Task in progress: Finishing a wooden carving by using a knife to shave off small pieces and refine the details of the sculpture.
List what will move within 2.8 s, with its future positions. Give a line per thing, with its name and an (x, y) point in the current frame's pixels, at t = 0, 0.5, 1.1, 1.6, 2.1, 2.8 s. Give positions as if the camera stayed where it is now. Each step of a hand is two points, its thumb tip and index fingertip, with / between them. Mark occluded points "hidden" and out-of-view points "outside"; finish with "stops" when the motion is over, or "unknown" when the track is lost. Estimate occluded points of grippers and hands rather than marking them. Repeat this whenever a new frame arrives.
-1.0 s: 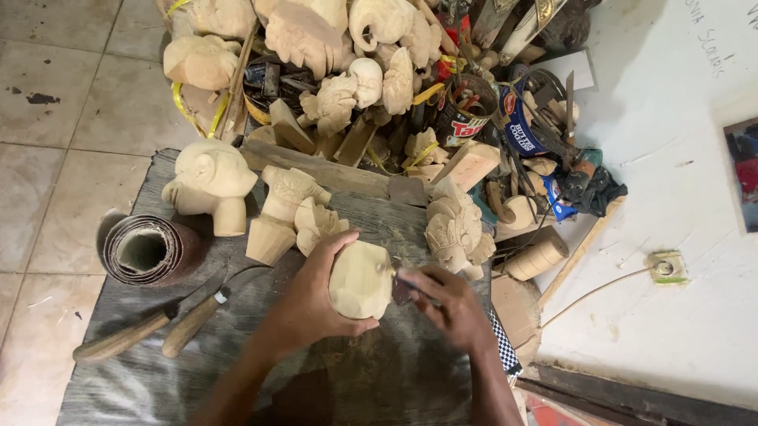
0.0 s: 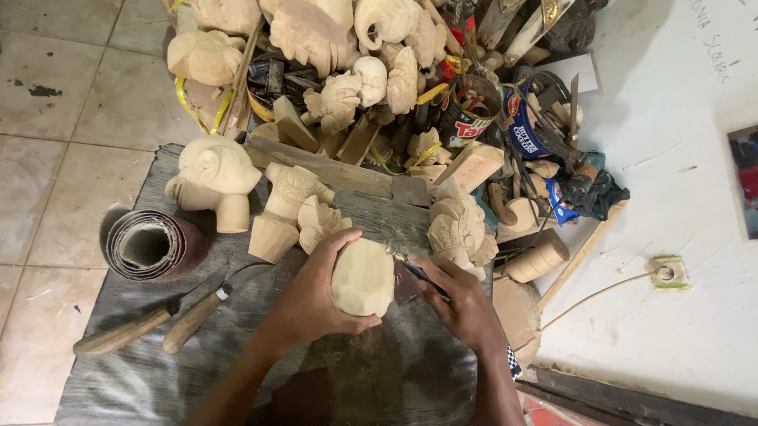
small dark-handled carving knife: (416, 271) (417, 266) (412, 286) (418, 266) (408, 290) (415, 262)
right hand: (420, 285)/(412, 257) (420, 283)/(407, 249) (423, 302)/(402, 273) (429, 280)/(411, 246) (421, 305)/(400, 274) (427, 280)/(409, 245)

